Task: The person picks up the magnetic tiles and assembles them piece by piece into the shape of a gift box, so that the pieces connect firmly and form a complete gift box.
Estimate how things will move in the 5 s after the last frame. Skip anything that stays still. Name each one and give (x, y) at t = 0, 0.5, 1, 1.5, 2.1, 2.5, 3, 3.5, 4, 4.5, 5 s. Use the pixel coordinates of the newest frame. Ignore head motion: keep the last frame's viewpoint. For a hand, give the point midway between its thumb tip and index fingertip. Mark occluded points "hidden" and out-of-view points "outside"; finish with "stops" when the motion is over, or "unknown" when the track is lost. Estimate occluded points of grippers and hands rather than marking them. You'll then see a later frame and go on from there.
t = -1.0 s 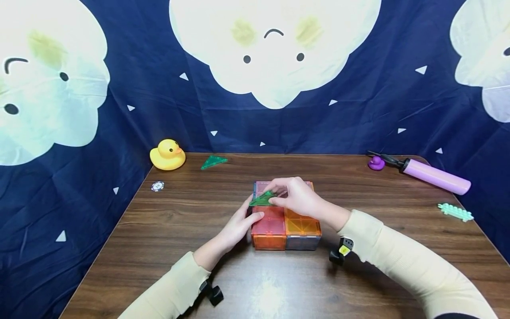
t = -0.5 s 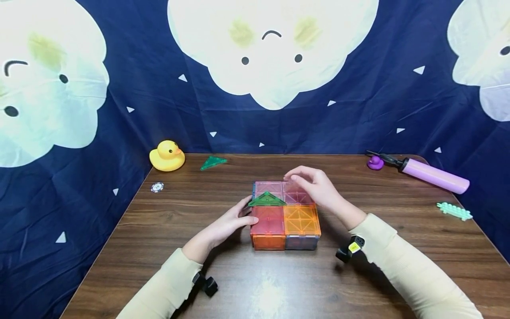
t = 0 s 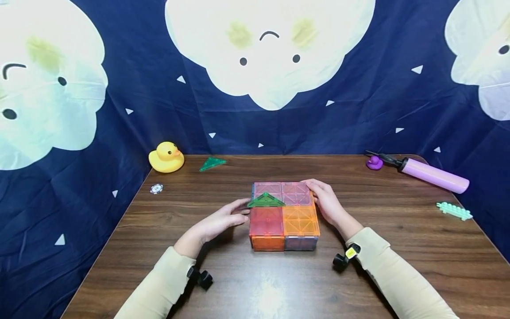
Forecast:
green triangular magnetic tile: (211, 163) (211, 163) (216, 161) (215, 162) (252, 158) (287, 175) (298, 199) stops
left hand: (241, 209) (204, 164) (203, 159) (202, 159) (239, 156) (276, 173) (290, 198) (287, 199) (288, 203) (290, 205) (291, 201)

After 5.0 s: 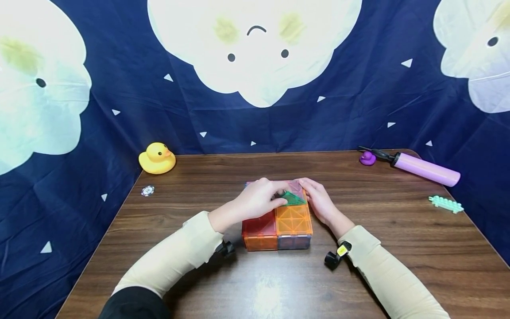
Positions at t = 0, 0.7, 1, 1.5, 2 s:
left hand: (283, 201) (279, 199) (279, 200) (278, 201) (254, 176)

